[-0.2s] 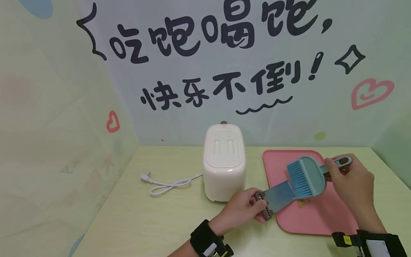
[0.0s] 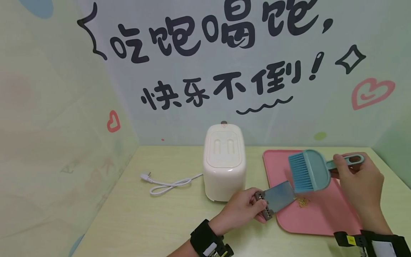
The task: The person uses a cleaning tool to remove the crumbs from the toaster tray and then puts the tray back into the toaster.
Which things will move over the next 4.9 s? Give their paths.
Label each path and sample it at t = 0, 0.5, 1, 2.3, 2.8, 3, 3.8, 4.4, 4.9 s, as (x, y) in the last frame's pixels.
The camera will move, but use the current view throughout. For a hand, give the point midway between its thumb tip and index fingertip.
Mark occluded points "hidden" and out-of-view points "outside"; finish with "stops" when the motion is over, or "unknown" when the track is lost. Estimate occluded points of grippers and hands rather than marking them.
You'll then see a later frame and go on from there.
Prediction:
blue hand brush: (316, 170) (313, 175) (308, 172) (311, 167) (309, 168) (306, 171) (313, 169) (309, 170) (308, 168)
right hand: (330, 157) (324, 159) (321, 159) (325, 156) (323, 156) (318, 158) (325, 157) (319, 158) (321, 157)

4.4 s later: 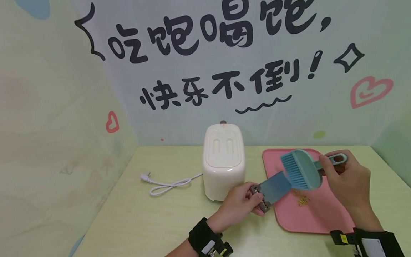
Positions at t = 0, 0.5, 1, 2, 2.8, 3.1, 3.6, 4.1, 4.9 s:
blue hand brush: (308, 168) (307, 166) (308, 164) (305, 172) (306, 165) (313, 162) (311, 164) (310, 165) (316, 165)

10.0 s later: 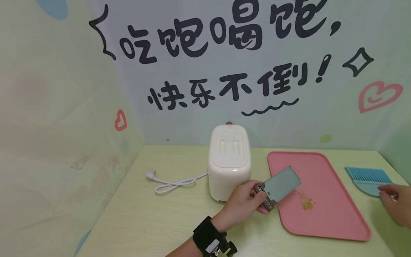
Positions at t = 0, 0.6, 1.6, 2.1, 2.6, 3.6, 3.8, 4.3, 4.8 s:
metal toaster crumb tray: (279, 186) (278, 181) (280, 178) (279, 189) (266, 209) (243, 231) (237, 229) (231, 227) (230, 226)
left hand: (262, 188) (262, 185) (258, 181) (228, 157) (229, 160) unknown
right hand: (363, 183) (288, 179) (278, 182) (278, 192) (267, 211) (246, 232) (240, 230) (234, 227) (233, 224)

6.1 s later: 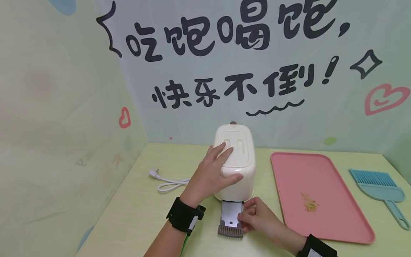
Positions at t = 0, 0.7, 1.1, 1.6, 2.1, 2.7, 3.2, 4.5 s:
metal toaster crumb tray: (231, 217) (232, 215) (233, 209) (232, 206) (233, 207) (233, 206) stops
left hand: (232, 160) (233, 160) (233, 160) (232, 160) (217, 171) (216, 183) stops
right hand: (236, 210) (234, 222) (235, 211) (236, 206) (246, 192) (243, 186) stops

